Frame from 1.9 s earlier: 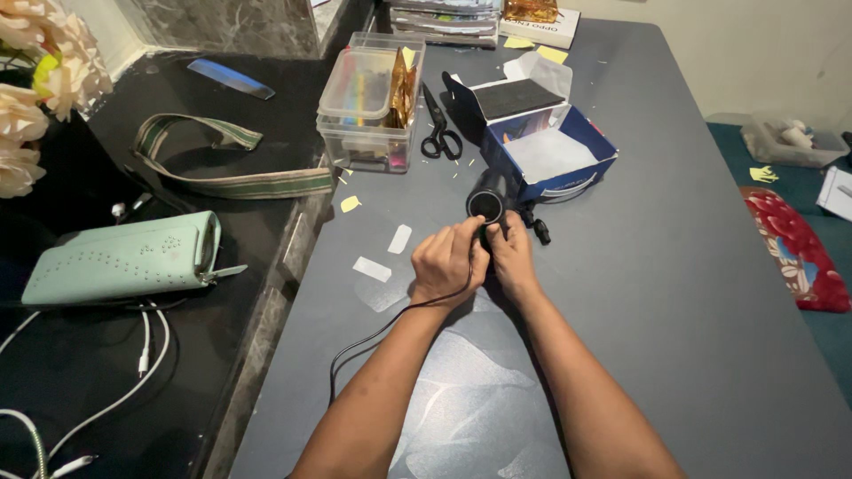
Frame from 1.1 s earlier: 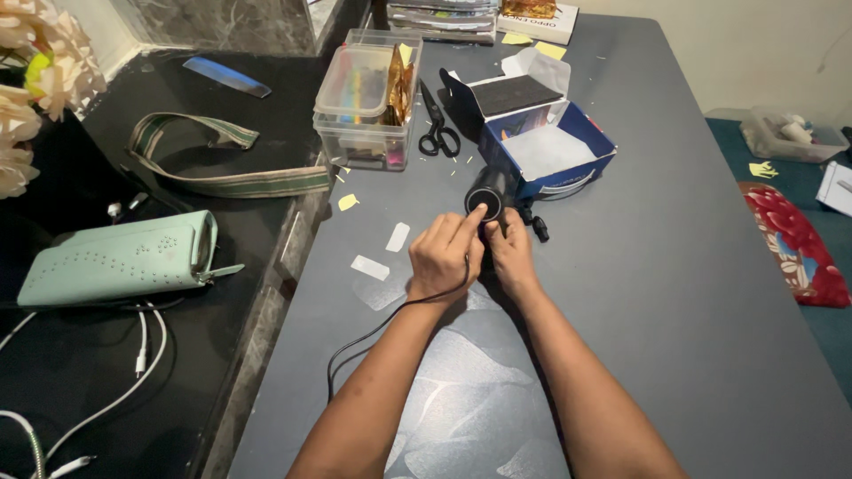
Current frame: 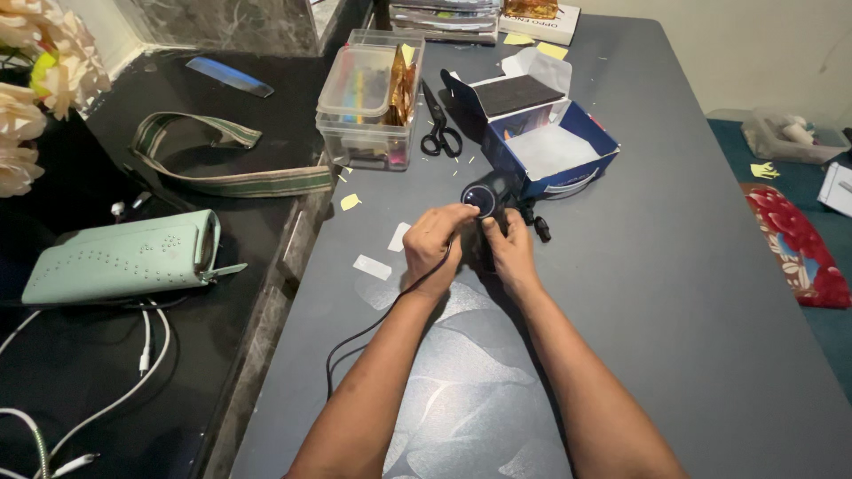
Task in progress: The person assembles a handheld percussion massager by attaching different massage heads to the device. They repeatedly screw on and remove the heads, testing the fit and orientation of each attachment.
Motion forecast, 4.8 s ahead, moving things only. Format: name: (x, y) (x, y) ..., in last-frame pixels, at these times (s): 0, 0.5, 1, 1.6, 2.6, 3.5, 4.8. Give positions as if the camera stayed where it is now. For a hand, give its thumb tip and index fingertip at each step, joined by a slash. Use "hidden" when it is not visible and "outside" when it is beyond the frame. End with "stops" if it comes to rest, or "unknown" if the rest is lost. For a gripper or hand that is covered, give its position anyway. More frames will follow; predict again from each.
black corded massage gun: (489, 202) (488, 201) (486, 201) (484, 207) (467, 216) (476, 215) (483, 217)
left hand: (456, 224)/(472, 209) (466, 227)/(477, 214) (466, 230)/(476, 216) (428, 219)/(424, 204) (400, 203)/(421, 202) (417, 196)/(419, 201) (412, 205)/(424, 201)
right hand: (488, 218)/(486, 216) (483, 219)/(489, 218) (480, 226)/(488, 218) (492, 217)/(476, 220) (501, 218)/(455, 239) (462, 238)/(468, 235) (470, 236)/(473, 243)

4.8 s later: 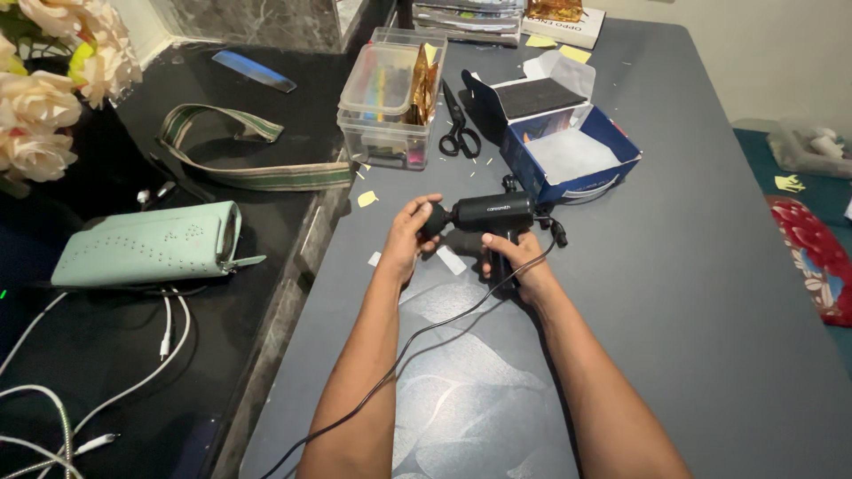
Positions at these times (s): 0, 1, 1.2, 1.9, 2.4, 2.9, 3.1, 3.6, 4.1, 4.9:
black corded massage gun: (497, 220) (494, 219) (493, 222) (492, 219) (491, 221) (496, 218) (471, 240) (453, 252) (468, 235) (465, 225)
black ball massage head: (431, 220) (430, 218) (430, 227) (431, 224) (429, 226) (433, 211) (427, 211) (445, 180) (465, 162) (444, 194)
left hand: (427, 205)/(438, 202) (440, 217)/(441, 200) (422, 203)/(438, 208) (430, 205)/(439, 209) (427, 201)/(440, 215) (412, 198)/(431, 189) (399, 194)/(429, 191) (429, 213)/(445, 182) (461, 244)/(471, 202) (416, 199)/(440, 181)
right hand: (484, 238)/(486, 245) (487, 237)/(488, 245) (482, 242)/(486, 250) (504, 225)/(489, 237) (503, 224)/(486, 236) (504, 224)/(489, 237) (473, 263)/(483, 224) (480, 250)/(474, 228) (494, 239)/(490, 215) (500, 220)/(490, 224)

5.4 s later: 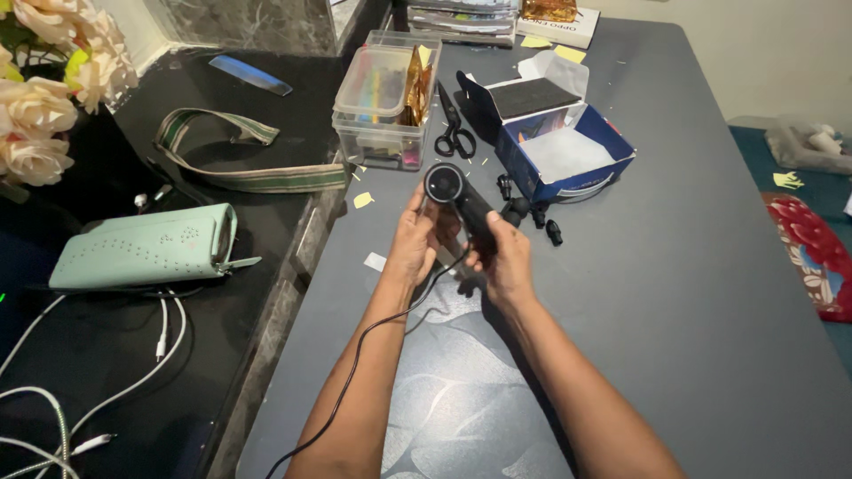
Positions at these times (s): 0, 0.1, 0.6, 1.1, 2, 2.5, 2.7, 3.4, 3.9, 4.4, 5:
black corded massage gun: (459, 200) (451, 197) (481, 214) (472, 217) (490, 220) (499, 225) (506, 219) (511, 220) (503, 220) (509, 220) (511, 220)
black ball massage head: hidden hidden hidden hidden (430, 210) (436, 228) (438, 215) (442, 211) (434, 217) (439, 209) (444, 213)
left hand: (436, 202)/(438, 178) (432, 207)/(432, 183) (462, 222)/(459, 182) (417, 204)/(418, 183) (427, 203)/(430, 194) (435, 201)/(438, 220) (455, 225)/(449, 198) (456, 219)/(437, 187) (438, 197)/(427, 206) (454, 209)/(437, 191) (460, 226)/(443, 189)
right hand: (494, 214)/(473, 224) (477, 221)/(466, 229) (461, 262)/(454, 249) (475, 277)/(458, 259) (469, 241)/(478, 237) (485, 250)/(489, 237) (489, 239)/(493, 236) (496, 238)/(498, 236) (491, 240)/(493, 239) (496, 236)/(496, 233) (498, 234)/(497, 230)

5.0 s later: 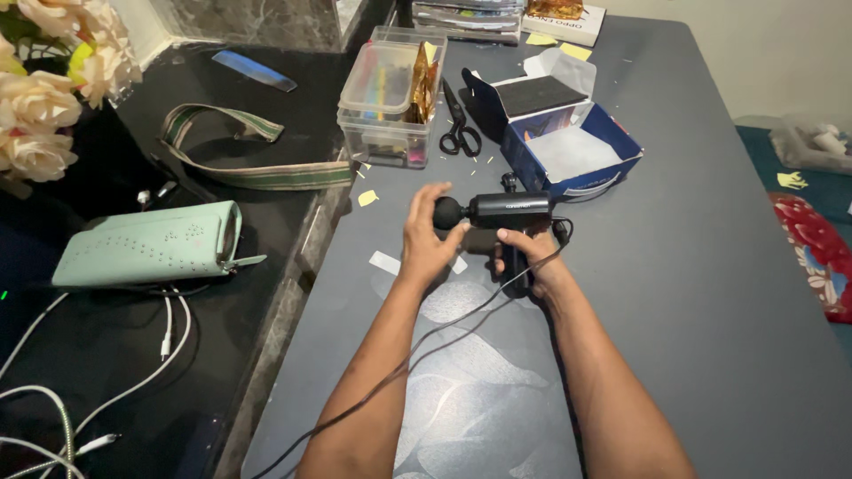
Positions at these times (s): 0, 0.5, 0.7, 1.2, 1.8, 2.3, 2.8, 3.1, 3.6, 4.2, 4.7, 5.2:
black ball massage head: (446, 213) (436, 224) (437, 234) (447, 210) (441, 217) (439, 217) (437, 224) (441, 217) (442, 217) (442, 214) (443, 215) (429, 214)
left hand: (462, 226)/(445, 188) (454, 227)/(447, 205) (441, 209)/(446, 210) (466, 212)/(444, 188) (460, 222)/(453, 196) (452, 225)/(445, 195) (434, 197)/(435, 211) (462, 231)/(443, 194) (446, 206)/(434, 191) (453, 207)/(436, 183) (461, 220)/(437, 184) (437, 201)/(432, 205)

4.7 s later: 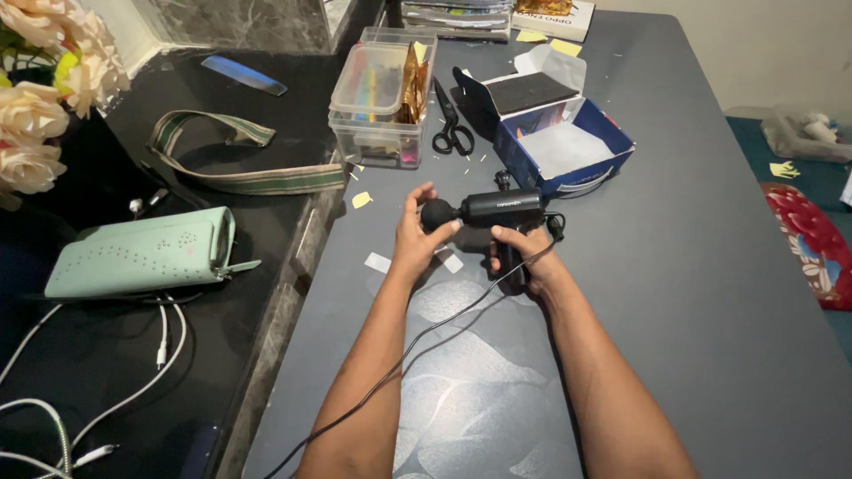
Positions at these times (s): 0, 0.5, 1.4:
black corded massage gun: (505, 217) (504, 218) (584, 203)
black ball massage head: (437, 214) (423, 213) (470, 230)
left hand: (455, 219)/(430, 183) (431, 200)/(426, 205) (490, 235)/(462, 217)
right hand: (493, 230)/(493, 231) (493, 231)/(495, 228) (553, 206)/(568, 198)

